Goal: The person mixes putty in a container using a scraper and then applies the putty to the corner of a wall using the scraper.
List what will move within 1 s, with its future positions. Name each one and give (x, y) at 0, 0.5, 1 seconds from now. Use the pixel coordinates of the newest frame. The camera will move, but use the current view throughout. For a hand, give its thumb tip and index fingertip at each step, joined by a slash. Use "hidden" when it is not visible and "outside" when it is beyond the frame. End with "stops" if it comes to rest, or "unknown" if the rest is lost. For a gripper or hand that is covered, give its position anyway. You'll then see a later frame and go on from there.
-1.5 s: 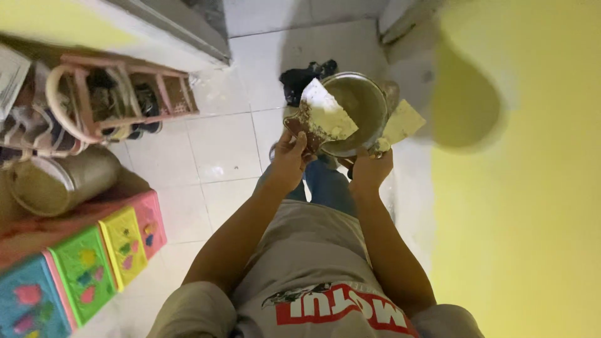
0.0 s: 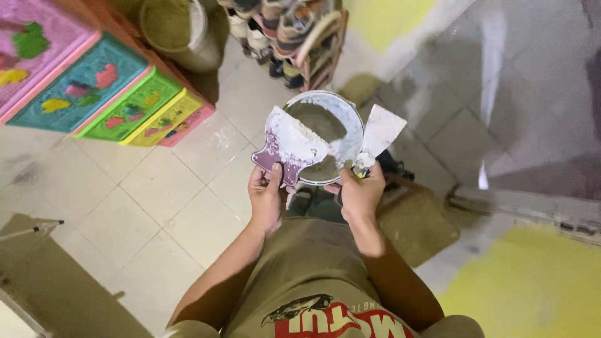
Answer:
small round putty container: (324, 137) (430, 179) (406, 133)
wide purple plastic scraper: (287, 146) (404, 178) (380, 133)
putty knife with black and yellow handle: (376, 141) (471, 195) (450, 142)
left hand: (276, 167)/(278, 161) (390, 189)/(392, 188) (365, 147)/(366, 144)
right hand: (342, 168)/(354, 152) (439, 206)/(449, 197) (418, 161)/(426, 149)

